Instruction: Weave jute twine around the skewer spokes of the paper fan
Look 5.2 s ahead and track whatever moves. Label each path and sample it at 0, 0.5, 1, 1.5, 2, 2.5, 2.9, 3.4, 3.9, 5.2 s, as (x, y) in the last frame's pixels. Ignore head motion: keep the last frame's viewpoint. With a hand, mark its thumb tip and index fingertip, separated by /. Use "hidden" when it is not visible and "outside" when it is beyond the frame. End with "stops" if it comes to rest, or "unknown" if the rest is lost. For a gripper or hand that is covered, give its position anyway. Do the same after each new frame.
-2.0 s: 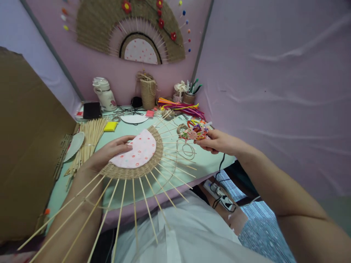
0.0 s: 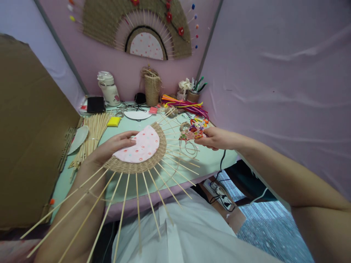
floral hot glue gun: (196, 134) (195, 134) (195, 135) (195, 135) (195, 135) (195, 135) (196, 135) (231, 117) (214, 133) (217, 135)
right hand: (192, 143)/(207, 144) (192, 143)/(208, 144) (192, 143)/(205, 144) (192, 144)/(206, 144) (192, 144)/(205, 144) (193, 144)/(205, 145) (194, 145)/(204, 144) (222, 126)/(226, 131) (214, 137)/(216, 134) (185, 139)/(185, 142)

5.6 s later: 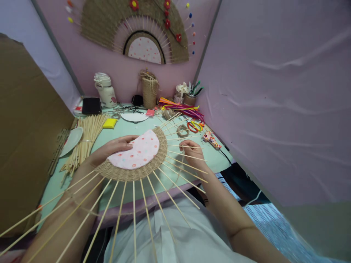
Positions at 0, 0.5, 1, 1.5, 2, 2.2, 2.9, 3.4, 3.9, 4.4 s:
paper fan with skewer spokes: (145, 157) (145, 156) (146, 156) (145, 150) (148, 146) (146, 144) (145, 148) (145, 144) (145, 147) (139, 138)
jute twine strand: (183, 151) (183, 152) (184, 145) (183, 133) (184, 124) (183, 125) (180, 111) (182, 87) (178, 105) (172, 119)
left hand: (136, 146)/(142, 139) (135, 145)/(142, 138) (135, 145)/(142, 139) (134, 143)/(142, 136) (138, 141)/(146, 134) (138, 140)/(145, 132) (146, 143)/(156, 140) (149, 139)/(159, 142) (149, 143)/(157, 141) (145, 138)/(157, 140)
right hand: (181, 143)/(181, 147) (182, 144)/(181, 146) (182, 137)/(180, 136) (185, 128)/(184, 127) (185, 116)/(184, 115) (184, 121)/(183, 118) (187, 108)/(187, 105) (188, 86)/(186, 83) (179, 100)/(179, 99) (174, 112)/(173, 113)

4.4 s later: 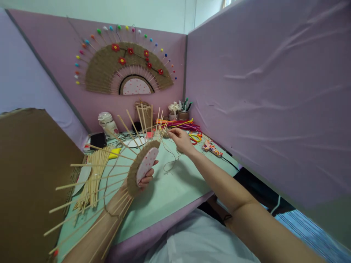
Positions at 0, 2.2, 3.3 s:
paper fan with skewer spokes: (141, 164) hidden (150, 173)
floral hot glue gun: (211, 148) (176, 146) (174, 146)
jute twine strand: (167, 139) (169, 162) (169, 162)
right hand: (167, 133)/(167, 134) (175, 145)/(176, 149) (172, 145)/(174, 150)

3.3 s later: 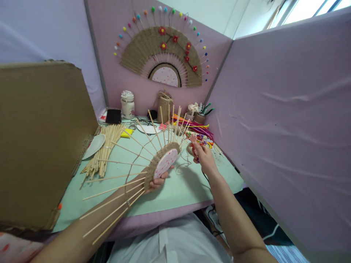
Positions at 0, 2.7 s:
floral hot glue gun: (196, 143) (230, 167)
jute twine strand: (183, 158) (196, 137)
right hand: (193, 142)/(190, 147) (213, 142)/(210, 140)

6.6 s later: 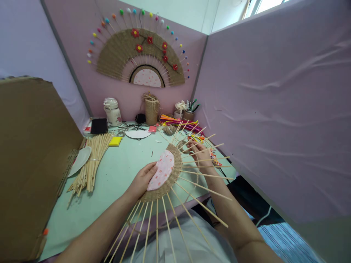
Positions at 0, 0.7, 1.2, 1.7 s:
paper fan with skewer spokes: (168, 174) (149, 153) (147, 141) (146, 144)
floral hot glue gun: (215, 159) (208, 155) (209, 153) (215, 149)
jute twine strand: (192, 148) (178, 156) stops
left hand: (159, 164)/(160, 163) (141, 154)/(139, 151) (151, 151)/(143, 140) (151, 154)/(143, 143)
right hand: (190, 143)/(187, 143) (208, 152)/(208, 149) (206, 157)/(213, 153) (211, 152)/(211, 152)

